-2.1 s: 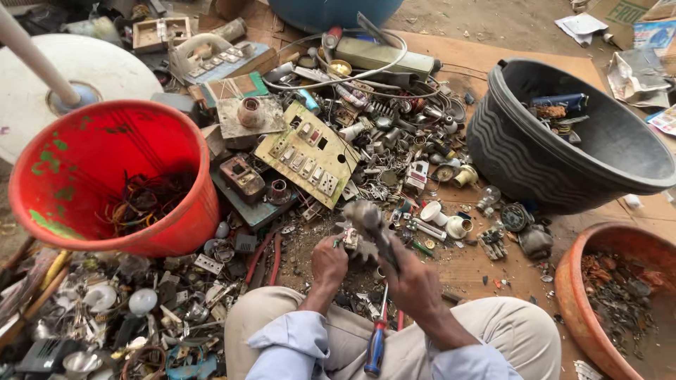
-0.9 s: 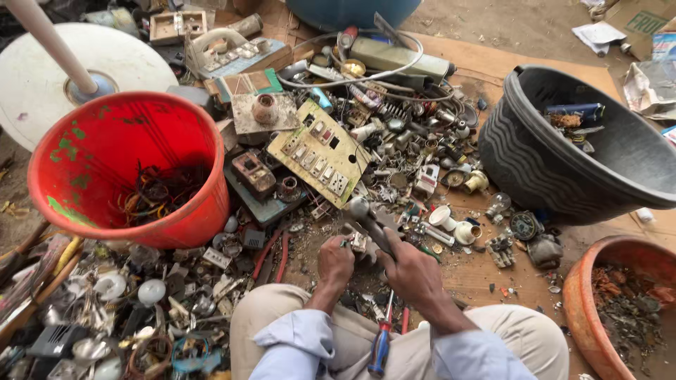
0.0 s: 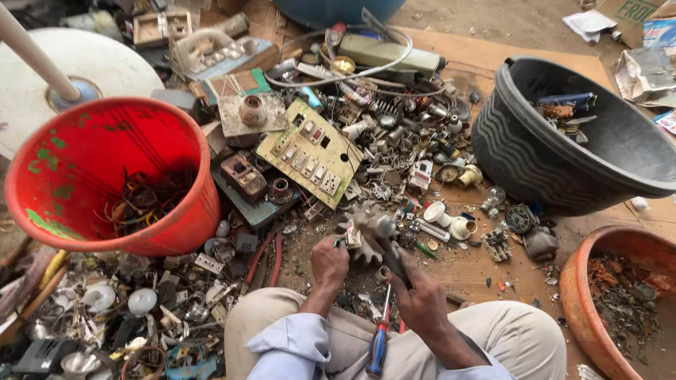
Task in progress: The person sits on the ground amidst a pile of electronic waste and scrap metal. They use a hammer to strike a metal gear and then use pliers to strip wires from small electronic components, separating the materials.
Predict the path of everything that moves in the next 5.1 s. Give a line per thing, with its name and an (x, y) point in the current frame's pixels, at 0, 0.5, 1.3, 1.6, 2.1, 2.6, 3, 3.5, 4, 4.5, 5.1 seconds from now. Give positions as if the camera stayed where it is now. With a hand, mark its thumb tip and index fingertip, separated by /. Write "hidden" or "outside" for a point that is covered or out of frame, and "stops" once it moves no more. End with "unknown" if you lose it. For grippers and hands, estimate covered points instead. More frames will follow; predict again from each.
steel hammer with dark handle: (387, 246) (390, 243) (395, 259) (390, 262) (393, 251) (390, 259) stops
small white switch piece with wire stubs: (352, 239) (351, 240) (344, 233) (345, 236) (350, 233) (348, 233) (349, 235) (335, 238) (364, 281) (349, 283) (349, 284)
left hand: (342, 244)/(340, 238) (341, 246)/(338, 242) (337, 241)/(338, 235) (339, 243)/(340, 239) (346, 242)/(348, 239) (340, 237)/(341, 232) (338, 238)/(338, 234) (340, 240)/(341, 233) (359, 286)/(361, 276) (343, 292)/(344, 284) (338, 295)/(338, 288)
right hand: (389, 275)/(401, 249) (389, 272)/(403, 248) (389, 267)/(387, 270) (381, 271)/(386, 272) (373, 271)/(381, 254) (372, 272)/(379, 257) (353, 248)/(357, 241) (384, 253)/(380, 250) (368, 272)/(363, 270) (367, 280)/(358, 278) (362, 280)/(358, 279)

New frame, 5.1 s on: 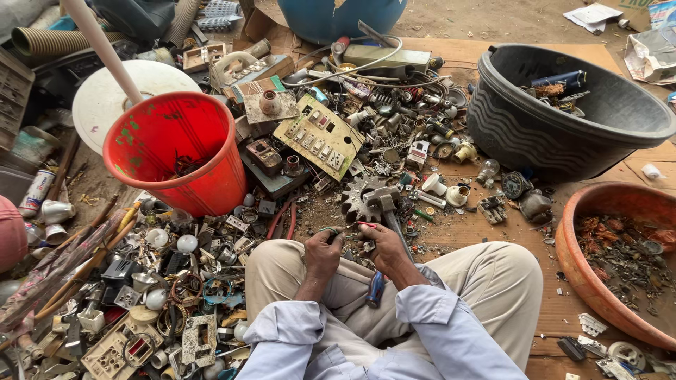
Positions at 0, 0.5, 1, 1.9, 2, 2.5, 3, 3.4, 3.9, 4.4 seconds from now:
left hand: (341, 233)/(341, 230) (341, 233)/(341, 227) (338, 226)/(334, 224) (339, 205)/(339, 201) (331, 203)/(331, 200) (351, 221)/(354, 218) (354, 223)/(355, 228) (350, 218)/(351, 233) (338, 216)/(343, 226) (350, 220)/(350, 214)
right hand: (363, 226)/(360, 227) (349, 238)/(347, 240) (368, 230)/(365, 230) (354, 240)/(352, 233) (357, 241)/(352, 232) (359, 226)/(353, 226) (362, 226)/(360, 225) (356, 227)/(356, 226) (375, 213)/(371, 213) (384, 217)/(371, 219)

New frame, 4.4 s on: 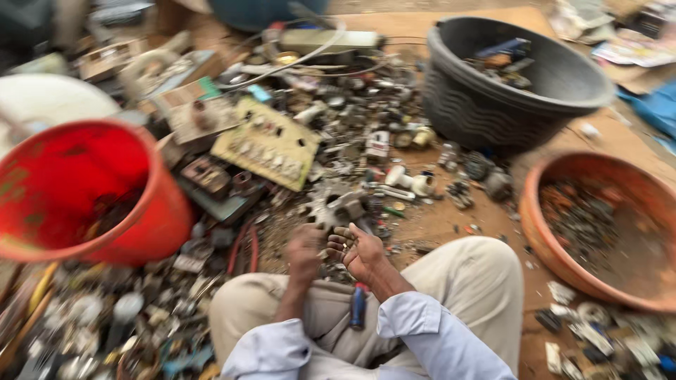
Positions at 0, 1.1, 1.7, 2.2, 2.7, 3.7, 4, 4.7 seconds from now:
steel hammer with dark handle: (359, 220) (359, 220) (359, 220) (359, 220) (363, 230) (342, 214) (348, 205) (344, 210)
small white switch piece with wire stubs: hidden hidden (337, 237) (336, 233) (317, 221) (314, 211) (318, 209) (312, 208)
left hand: (318, 236)/(317, 228) (317, 254)/(313, 249) (331, 244)/(333, 232) (331, 237)/(331, 230) (314, 225)/(315, 224) (315, 214)/(317, 217) stops
right hand: (354, 225)/(340, 230) (422, 233)/(419, 220) (340, 243)/(336, 229) (349, 235)/(346, 223) (357, 238)/(362, 241) (346, 229)/(349, 203) (348, 224)/(351, 199) (347, 228)/(351, 208)

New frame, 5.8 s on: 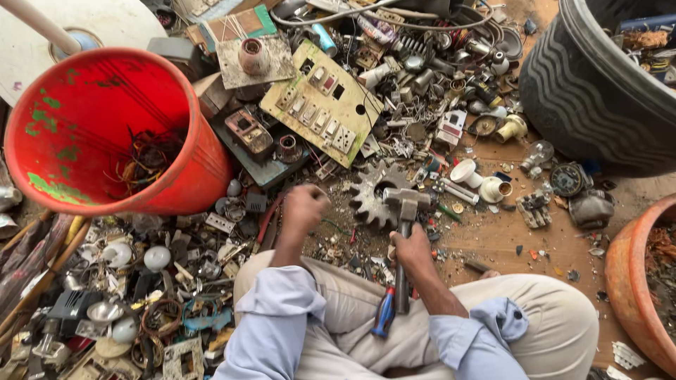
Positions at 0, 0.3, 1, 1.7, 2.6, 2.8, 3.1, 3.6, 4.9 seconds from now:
red and black handled pliers: hidden hidden hidden hidden (419, 282) (424, 267) (432, 241) (394, 268) (386, 266)
short red wire piece: hidden hidden (364, 237) (369, 248) (349, 221) (346, 221) (344, 223) (339, 212) (344, 207)
left hand: (323, 199)/(323, 197) (347, 235)/(343, 236) (358, 232)/(363, 230) (363, 243)/(368, 242) (345, 228)/(348, 217) (340, 225)/(343, 217) (335, 220)/(339, 213) (330, 215)/(335, 208) (347, 213)/(350, 207)
right hand: (392, 233)/(401, 233) (392, 231)/(400, 233) (394, 227)/(400, 212) (370, 254)/(368, 249) (418, 257)/(422, 260) (411, 252)/(417, 261) (425, 247)/(436, 267) (402, 296)/(381, 254) (390, 294)/(380, 267)

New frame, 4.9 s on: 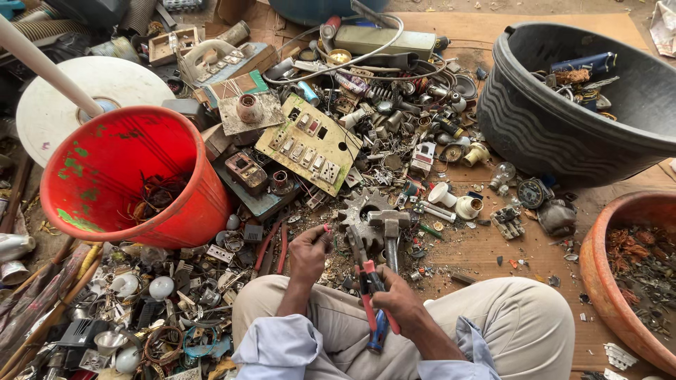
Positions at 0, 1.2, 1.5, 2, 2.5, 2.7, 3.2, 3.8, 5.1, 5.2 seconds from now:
red and black handled pliers: (369, 277) (361, 271) (359, 271) (358, 271) (353, 272) (357, 266) (361, 265) stops
right hand: (374, 302)/(364, 279) (366, 299)/(368, 274) (365, 299)/(368, 277) (367, 299)/(367, 278) (350, 301)/(352, 286) (358, 295)/(360, 276) (366, 292)/(365, 268) (365, 290)/(365, 268) (370, 289)/(373, 271) (370, 289)/(374, 274)

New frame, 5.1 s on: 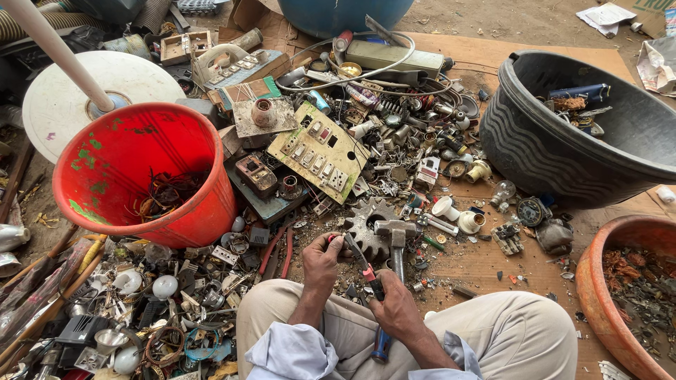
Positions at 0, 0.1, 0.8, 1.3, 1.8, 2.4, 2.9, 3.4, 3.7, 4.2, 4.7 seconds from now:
left hand: (339, 237)/(343, 236) (337, 237)/(342, 235) (343, 240)/(345, 237) (340, 240)/(344, 240) (330, 243)/(337, 250) (333, 240)/(341, 240) (336, 240)/(343, 242) (340, 241)/(349, 237) (342, 241)/(350, 236) (332, 239)/(350, 242) (322, 236)/(339, 236)
right hand: (373, 299)/(377, 281) (374, 299)/(379, 285) (376, 300)/(380, 291) (378, 300)/(379, 283) (379, 282)/(374, 275) (381, 299)/(374, 279) (385, 295)/(373, 274) (386, 296)/(379, 278) (382, 300)/(378, 283) (373, 306)/(373, 291) (366, 310)/(367, 292)

